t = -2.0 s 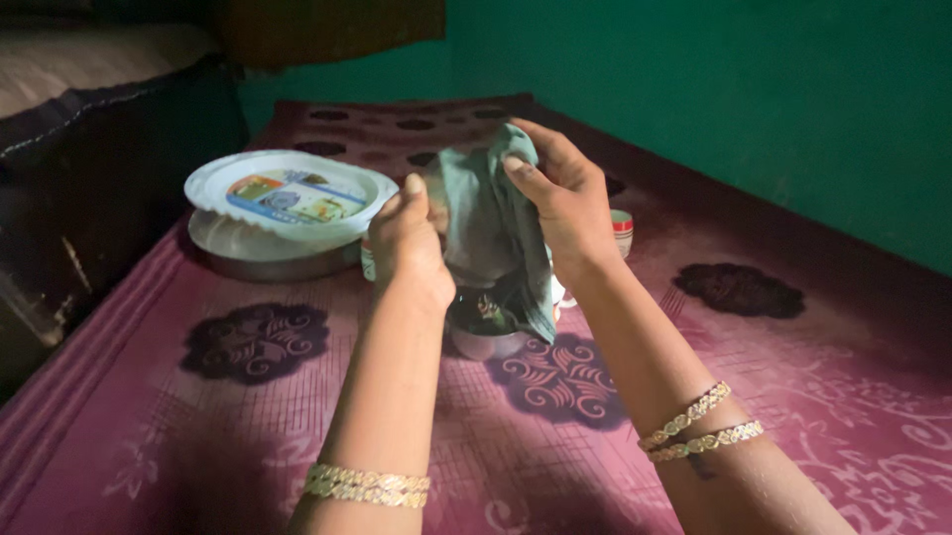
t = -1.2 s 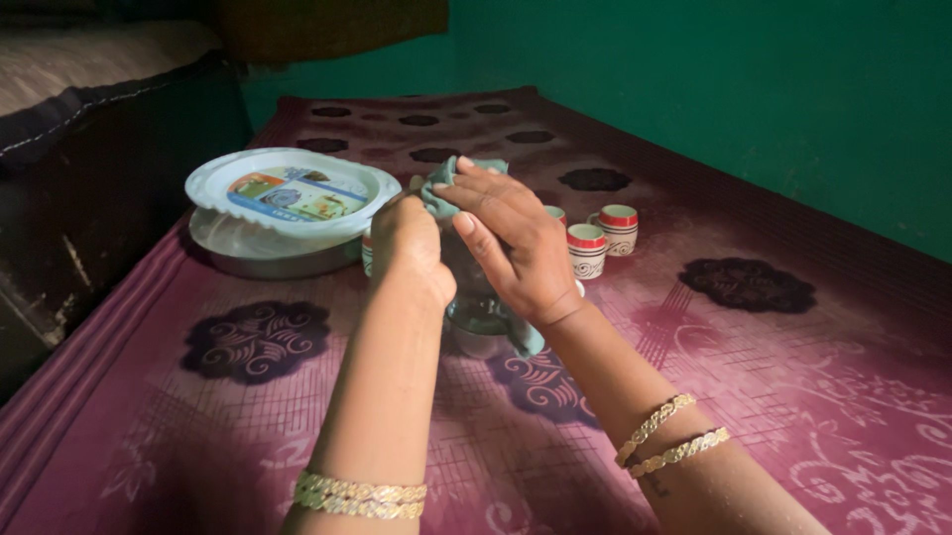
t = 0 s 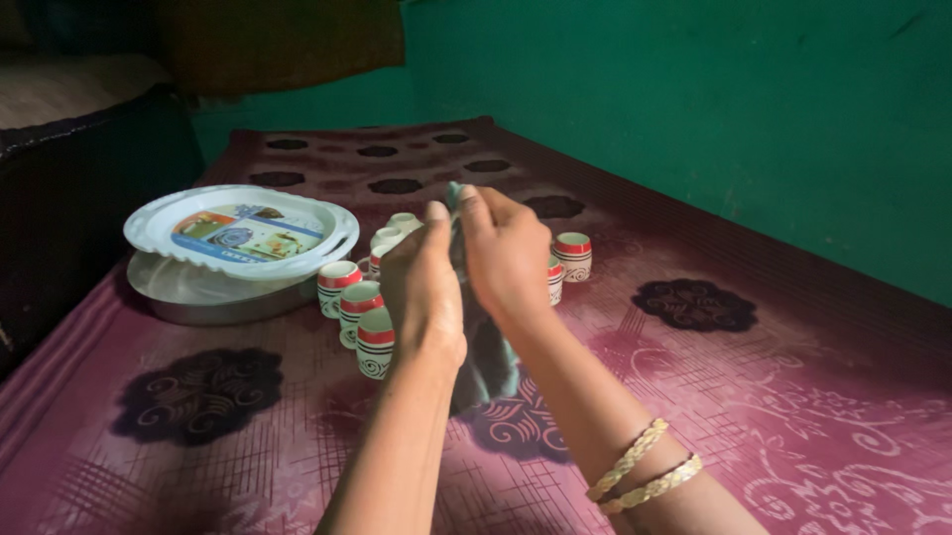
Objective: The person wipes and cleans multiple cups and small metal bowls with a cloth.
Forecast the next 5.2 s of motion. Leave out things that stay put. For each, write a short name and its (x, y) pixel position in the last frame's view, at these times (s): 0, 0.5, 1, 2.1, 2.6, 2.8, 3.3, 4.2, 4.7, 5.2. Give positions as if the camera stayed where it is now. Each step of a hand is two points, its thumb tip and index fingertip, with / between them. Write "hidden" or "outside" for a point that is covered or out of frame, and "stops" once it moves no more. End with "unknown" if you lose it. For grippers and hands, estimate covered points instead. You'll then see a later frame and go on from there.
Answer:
grey-green cloth: (479, 339) (476, 378) (473, 381) (480, 288) (485, 308) (458, 307) (475, 307) (381, 290) (411, 323) (399, 320)
small clear glass bowl: hidden hidden hidden (442, 237) (460, 244) (439, 237) (395, 271) hidden hidden (375, 306)
left hand: (435, 204)/(464, 234) (369, 203)/(407, 200) (368, 171)/(443, 197) (490, 191)/(396, 207) (449, 222)/(397, 200) (380, 198)/(419, 214) (355, 207)/(391, 224) (319, 216)/(385, 233) (366, 216)/(421, 243) (357, 218)/(409, 255)
right hand: (467, 194)/(465, 198) (412, 257)/(393, 208) (430, 201)/(431, 172) (518, 176)/(480, 174) (514, 183)/(477, 184) (511, 195)/(476, 196) (469, 184)/(474, 202) (401, 247)/(414, 219) (400, 273)/(427, 256) (405, 364)/(389, 289)

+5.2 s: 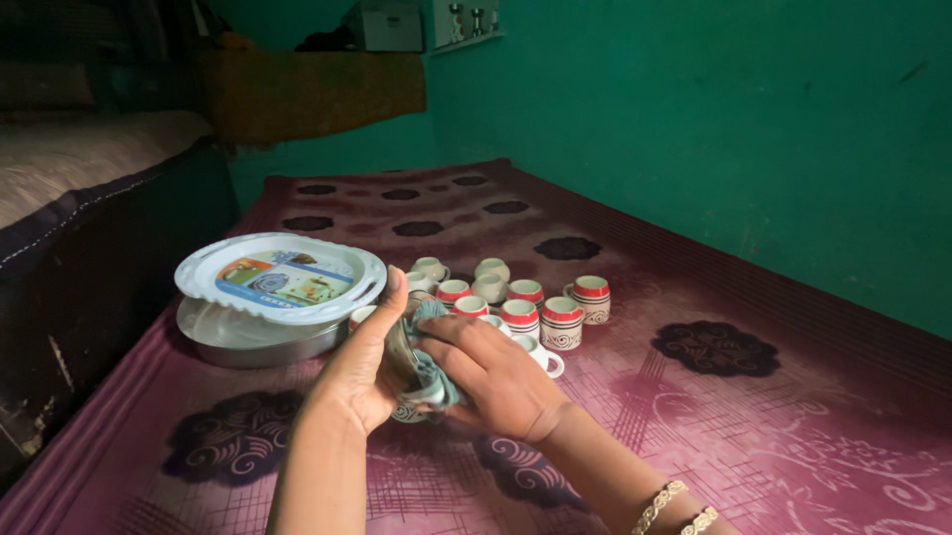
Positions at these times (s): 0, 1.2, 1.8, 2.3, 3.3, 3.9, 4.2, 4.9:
grey-green cloth: (427, 364) (455, 313) (409, 351) (402, 347) (394, 336) (382, 345) (394, 349) (437, 317)
small clear glass bowl: (405, 351) hidden (385, 349) hidden hidden hidden hidden (400, 340)
left hand: (391, 272)/(434, 302) (432, 268)/(443, 274) (398, 282)/(425, 298) (399, 299)/(406, 288) (379, 277)/(392, 302) (354, 284)/(401, 292) (377, 285)/(409, 298) (409, 285)/(389, 281)
right hand: (432, 406)/(418, 336) (451, 281)/(438, 304) (453, 407)/(386, 367) (418, 346)/(400, 309) (400, 339)/(395, 300) (408, 352)/(384, 305) (410, 362)/(383, 319) (431, 304)/(419, 314)

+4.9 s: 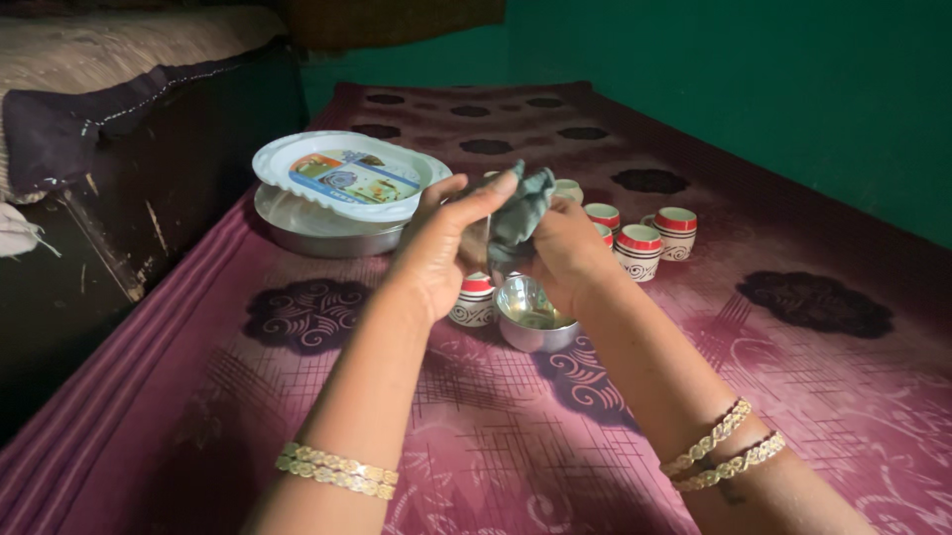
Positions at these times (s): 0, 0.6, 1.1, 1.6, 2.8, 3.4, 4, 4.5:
grey-green cloth: (518, 220) (477, 245) (516, 205) (458, 246) (480, 254) (506, 228) (501, 233) (543, 208)
small clear glass bowl: (479, 238) (460, 234) (461, 201) (427, 234) (461, 229) (466, 228) (471, 227) (485, 216)
left hand: (495, 179)/(471, 177) (470, 160)/(494, 184) (489, 170)/(471, 148) (417, 143)/(464, 189) (459, 171)/(489, 195) (486, 153)/(484, 178) (463, 162)/(489, 180) (460, 161)/(488, 176)
right hand: (513, 205)/(499, 215) (480, 262)/(458, 220) (527, 170)/(497, 179) (467, 238)/(476, 194) (489, 232)/(494, 214) (489, 210)/(486, 201) (497, 196)/(483, 201) (558, 168)/(536, 191)

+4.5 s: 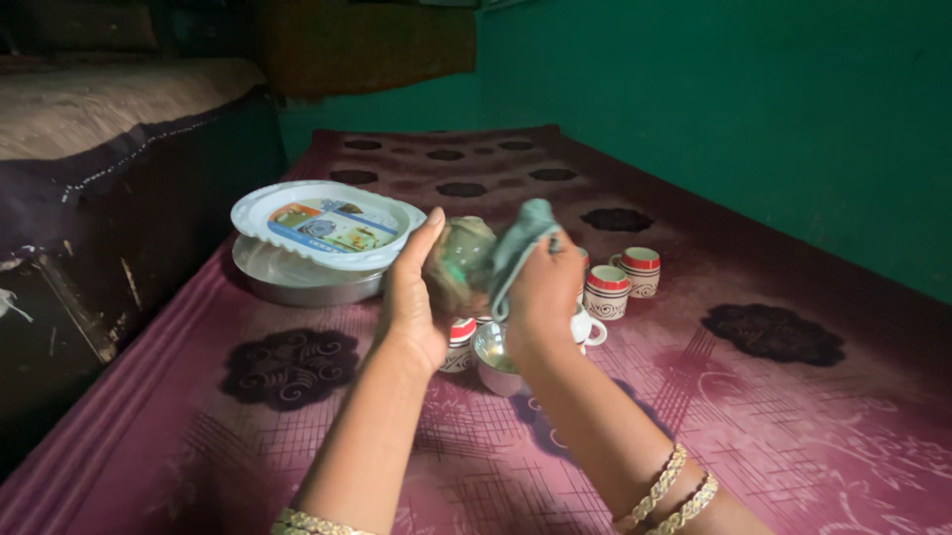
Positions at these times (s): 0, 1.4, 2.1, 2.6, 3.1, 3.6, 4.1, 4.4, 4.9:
grey-green cloth: (516, 256) (486, 287) (485, 284) (450, 272) (512, 279) (495, 300) (524, 311) (523, 316) (534, 311)
small clear glass bowl: (461, 265) (447, 267) (450, 265) (458, 265) (467, 265) (465, 285) (459, 290) (466, 296) (467, 291)
left hand: (436, 215)/(463, 227) (415, 237)/(429, 239) (422, 236)/(435, 238) (425, 232)/(448, 228) (387, 188)/(452, 268) (441, 193)/(446, 262) (428, 195)/(432, 265) (461, 202)/(441, 279) (455, 197)/(430, 274)
right hand: (528, 218)/(509, 240) (501, 278)/(484, 235) (500, 270)/(484, 220) (469, 311)/(442, 243) (519, 244)/(502, 243) (485, 274)/(489, 256) (495, 291)/(490, 274) (495, 294)/(491, 283) (512, 287)/(503, 276)

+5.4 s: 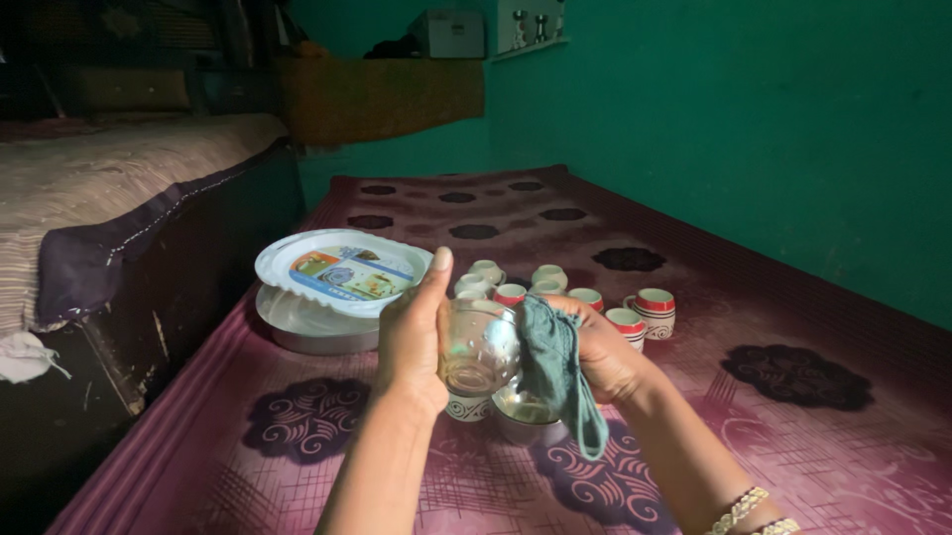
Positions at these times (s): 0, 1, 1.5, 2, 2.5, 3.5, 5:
grey-green cloth: (553, 360) (561, 307) (529, 299) (499, 357) (488, 366) (473, 343) (476, 348)
small clear glass bowl: (479, 346) (466, 303) (483, 312) (472, 342) (469, 341) (460, 338) (436, 325)
left hand: (441, 256)/(442, 301) (429, 272)/(458, 271) (460, 282)/(483, 285) (463, 268)/(494, 302) (505, 279)/(500, 284) (475, 267)/(479, 285) (421, 262)/(438, 276)
right hand: (530, 332)/(512, 317) (550, 288)/(546, 265) (544, 284)/(550, 249) (505, 350)/(482, 314) (505, 336)/(484, 297) (477, 355)/(466, 305) (481, 358)/(451, 320)

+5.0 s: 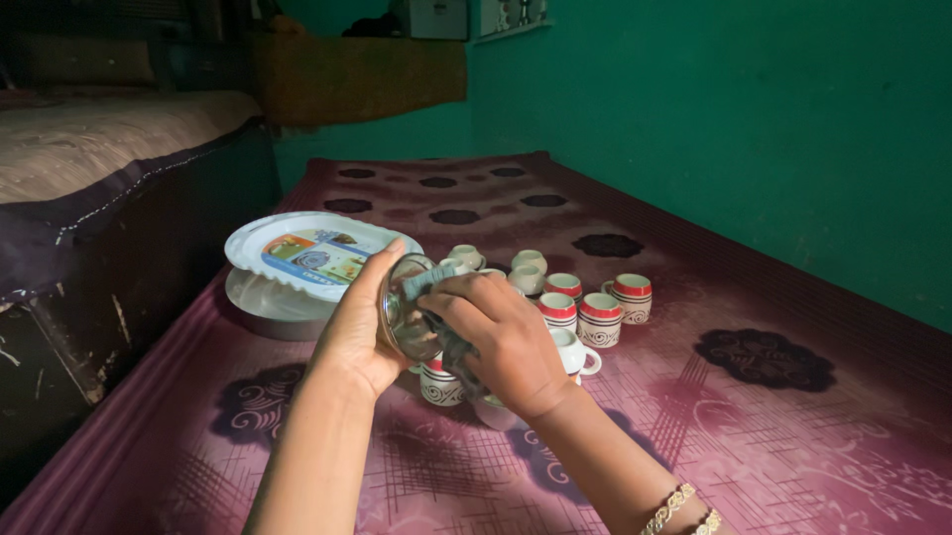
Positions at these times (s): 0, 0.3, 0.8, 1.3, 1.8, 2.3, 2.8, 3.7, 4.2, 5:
grey-green cloth: (451, 330) (440, 340) (441, 354) (475, 302) (473, 318) (485, 331) (490, 317) (486, 333) (454, 392) (444, 402)
small clear glass bowl: (412, 308) (431, 324) (428, 324) (426, 310) (435, 323) (445, 307) (462, 293) (399, 297) (376, 335) (381, 342)
left hand: (396, 242)/(414, 258) (437, 259)/(464, 285) (445, 249)/(447, 268) (424, 251)/(428, 258) (440, 259)/(421, 267) (469, 258)/(432, 239) (468, 287)/(468, 264) (375, 293)/(388, 271) (357, 277)/(379, 288) (392, 391)/(373, 291)
right hand: (456, 340)/(425, 301) (444, 353)/(424, 321) (456, 335)/(448, 281) (487, 270)/(457, 267) (490, 314)/(465, 251) (494, 300)/(500, 271) (505, 315)/(510, 271) (486, 301)/(480, 294) (463, 366)/(414, 334) (437, 371)/(408, 344)

